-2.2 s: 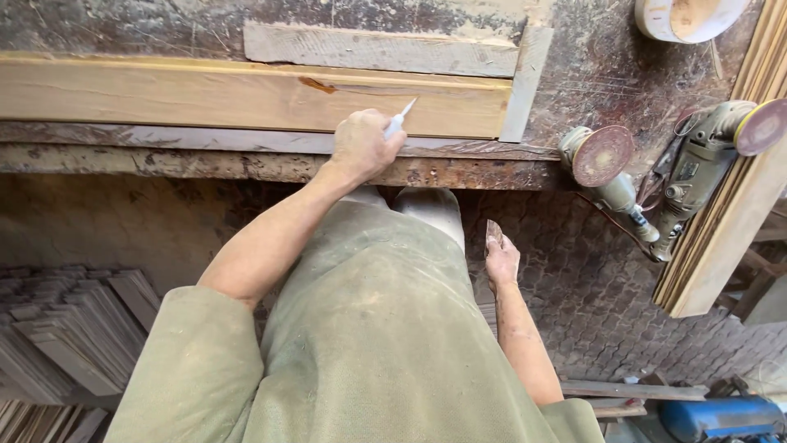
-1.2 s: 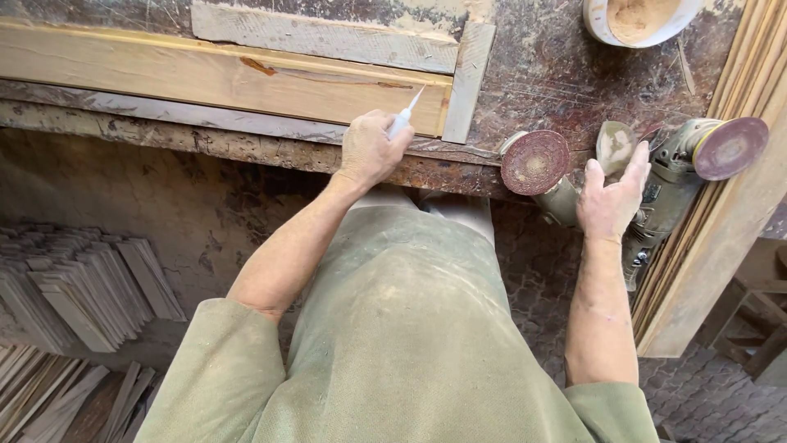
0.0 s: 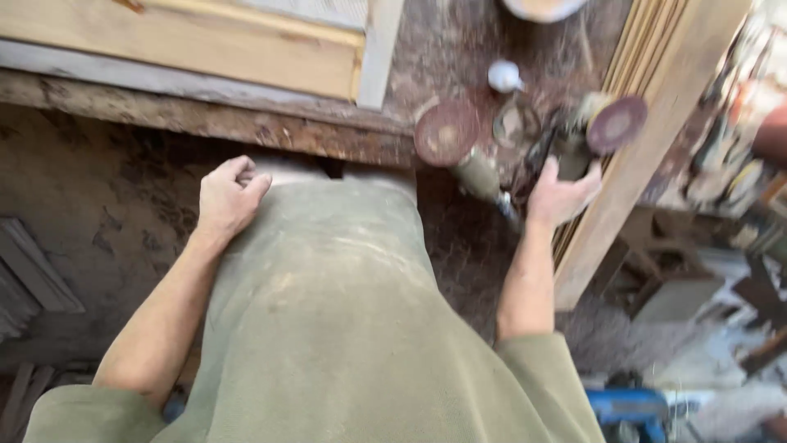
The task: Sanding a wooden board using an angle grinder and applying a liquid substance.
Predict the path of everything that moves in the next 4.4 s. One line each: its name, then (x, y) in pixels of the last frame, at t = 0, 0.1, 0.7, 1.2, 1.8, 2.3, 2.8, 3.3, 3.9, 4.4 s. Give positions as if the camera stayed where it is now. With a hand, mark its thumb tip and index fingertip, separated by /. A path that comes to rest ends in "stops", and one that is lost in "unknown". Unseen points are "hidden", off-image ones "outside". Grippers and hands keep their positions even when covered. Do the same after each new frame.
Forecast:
angle grinder with yellow-rimmed pad: (573, 154) (573, 145) (567, 191) (432, 332) outside (167, 113) (10, 42) (212, 45) (208, 45) (255, 67)
left hand: (270, 182)/(259, 174) (284, 183)/(271, 179) (331, 184)/(321, 172) (331, 308)/(341, 262) (114, 313)/(103, 292) (198, 202)/(194, 177) (67, 142)/(121, 182) (216, 136)/(221, 153) (208, 145)/(214, 152) (232, 155)/(229, 166)
right hand: (543, 160)/(593, 159) (548, 150)/(595, 150) (544, 189)/(588, 179) (439, 319)/(455, 282) outside/(14, 239) (185, 122)/(196, 110) (17, 90)/(67, 70) (194, 73)/(225, 61) (170, 73)/(207, 58) (203, 87)/(238, 76)

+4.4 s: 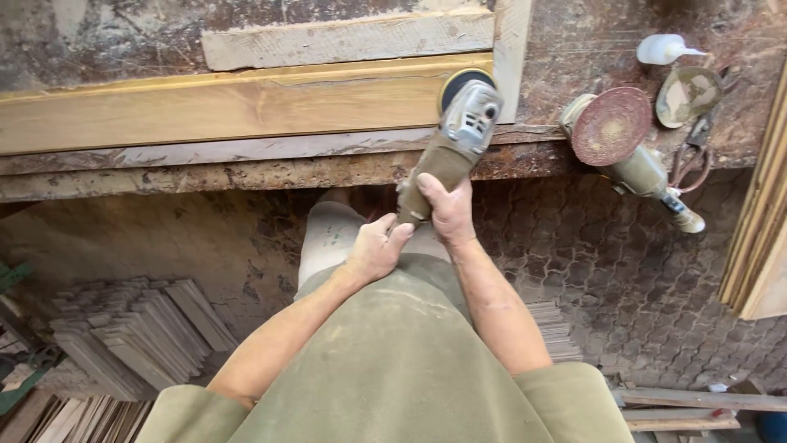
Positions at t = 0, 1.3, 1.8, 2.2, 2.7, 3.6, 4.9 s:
angle grinder with yellow-rimmed pad: (451, 154) (385, 172) (261, 176) (10, 193) (12, 208) (181, 147) (102, 166)
left hand: (408, 229)/(398, 238) (351, 246)/(346, 248) (232, 248)/(248, 259) (60, 260)/(91, 278) (37, 276)/(79, 300) (142, 226)/(197, 231) (85, 244)/(142, 249)
right hand: (396, 178)/(416, 159) (340, 193)/(361, 181) (245, 198)/(259, 180) outside outside/(14, 219) (183, 164)/(201, 148) (107, 184)/(122, 174)

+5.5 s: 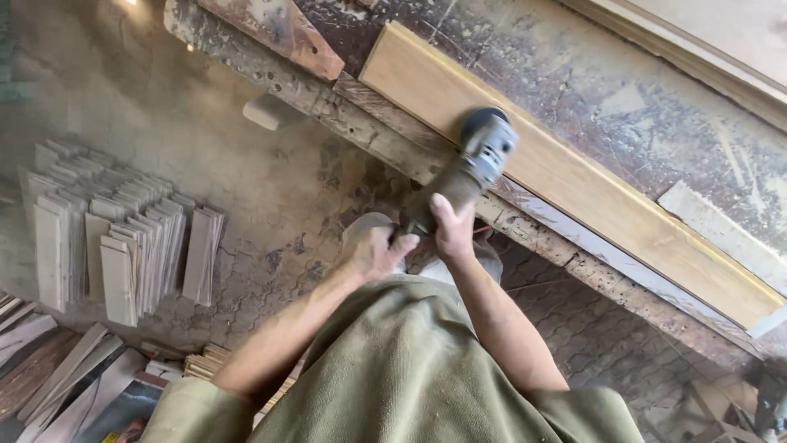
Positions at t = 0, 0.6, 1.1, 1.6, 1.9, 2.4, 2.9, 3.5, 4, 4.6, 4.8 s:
angle grinder with yellow-rimmed pad: (465, 178) (392, 144) (597, 278) (383, 168) (437, 210) (680, 351) (710, 406) (464, 399) (405, 403) (426, 387) (443, 374)
yellowish wooden board: (566, 178) (566, 178) (566, 178) (566, 178) (566, 178) (566, 178) (566, 178) (566, 178) (549, 172) (675, 212) outside
left hand: (413, 234)/(402, 250) (368, 216)/(370, 248) (549, 308)/(515, 301) (366, 236)/(373, 259) (405, 275)/(397, 297) (643, 392)/(603, 373) (643, 436)/(629, 405) (499, 414)/(468, 385) (432, 408)/(411, 391) (456, 397)/(426, 372) (488, 384)/(441, 355)
right hand: (420, 193)/(431, 175) (355, 167)/(376, 152) (572, 275)/(571, 266) (362, 202)/(371, 184) (421, 244)/(432, 219) (654, 352)/(653, 337) (684, 428)/(708, 401) (558, 362)/(559, 333) (569, 194)/(600, 194) (694, 261)/(707, 267) outside

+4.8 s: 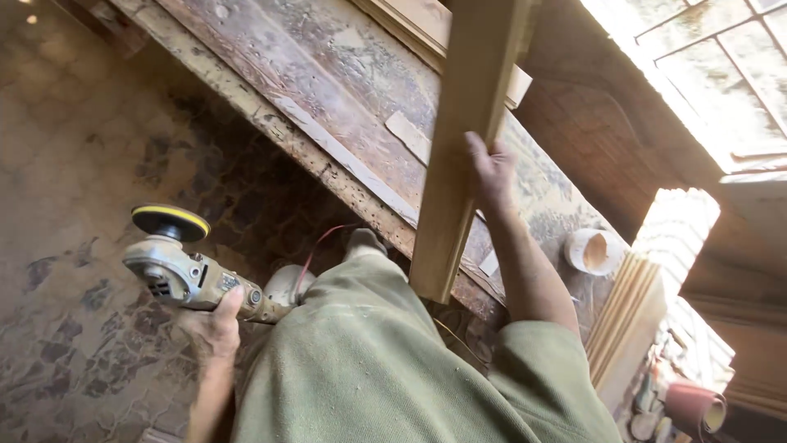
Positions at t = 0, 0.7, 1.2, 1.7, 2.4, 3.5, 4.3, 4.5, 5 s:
angle grinder with yellow-rimmed pad: (207, 284) (168, 313) (220, 280) (209, 275) (214, 255) (265, 270) (259, 271) (295, 281) (314, 269)
yellowish wooden board: (470, 111) (476, 189) (337, 150) (337, 150) (337, 150) (379, 171) (411, 181) stops
left hand: (253, 286)/(206, 270) (217, 307)/(160, 300) (241, 273)/(207, 255) (235, 266)/(216, 266) (252, 251)/(213, 239) (287, 277)/(248, 268) (291, 268)/(252, 270) (322, 282)/(284, 286) (333, 275)/(309, 279)
right hand: (466, 135)/(466, 142) (474, 189)/(470, 205) (290, 330)/(289, 299) (260, 333)/(274, 312) (272, 330)/(261, 281) (351, 203)/(357, 211) (370, 221)/(358, 182) (372, 232)/(358, 191) (374, 219)/(355, 189)

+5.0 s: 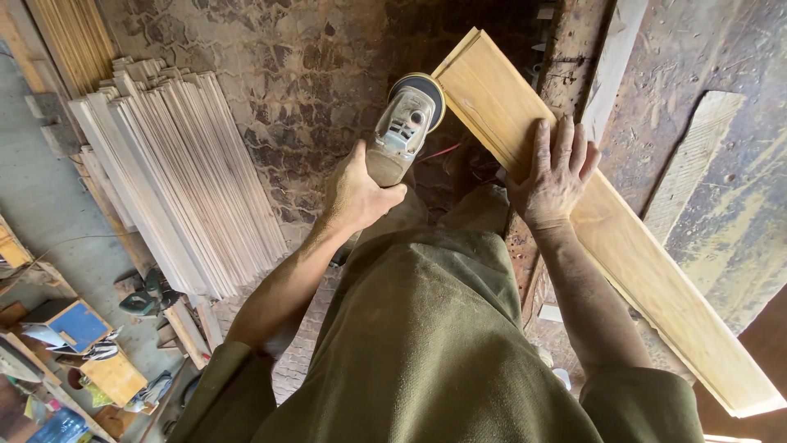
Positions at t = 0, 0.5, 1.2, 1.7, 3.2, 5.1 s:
angle grinder with yellow-rimmed pad: (391, 158) (403, 165) (399, 158) (412, 172) (525, 311) (596, 269)
yellowish wooden board: (605, 228) (609, 222) (610, 219) (605, 222) (647, 283) (305, 6)
left hand: (401, 190)/(376, 161) (413, 196)/(388, 169) (411, 190)/(386, 164) (420, 202)/(398, 171) (473, 265)/(506, 221) (201, 84)/(182, 109)
right hand: (516, 159)/(544, 114) (516, 155)/(546, 111) (518, 154)/(549, 111) (510, 160)/(547, 115) (425, 322)/(426, 328) unknown

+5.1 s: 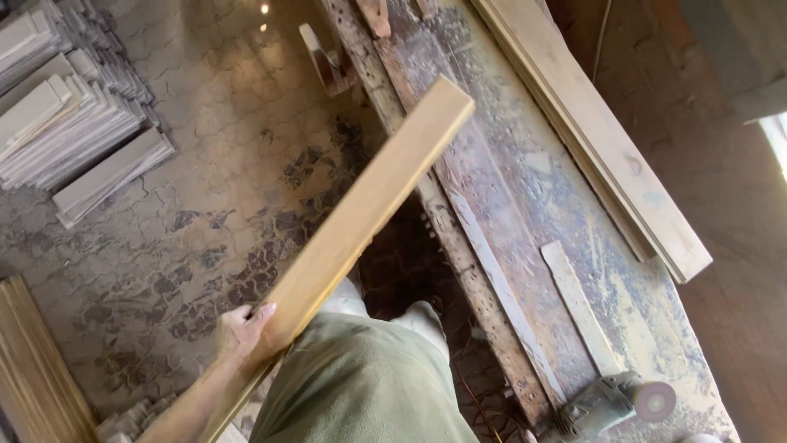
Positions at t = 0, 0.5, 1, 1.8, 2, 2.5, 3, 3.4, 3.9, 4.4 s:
angle grinder with yellow-rimmed pad: (599, 410) (599, 410) (599, 410) (599, 410) (599, 410) (599, 410) (599, 410) (599, 410) (574, 383) (540, 401)
yellowish wooden board: (330, 252) (326, 122) (295, 52) outside outside outside outside outside hidden hidden
pale wooden board with knot and green mark: (590, 123) (590, 123) (557, 116) (550, 135) (527, 122) (445, 61) (471, 173) (501, 212) (502, 228) (500, 208)
left hand: (270, 309)/(252, 330) (269, 144)/(254, 162) (247, 87)/(235, 108) outside outside outside (351, 25)/(339, 18) (426, 94)/(422, 74) (457, 174)/(472, 159) (466, 178)/(486, 169)

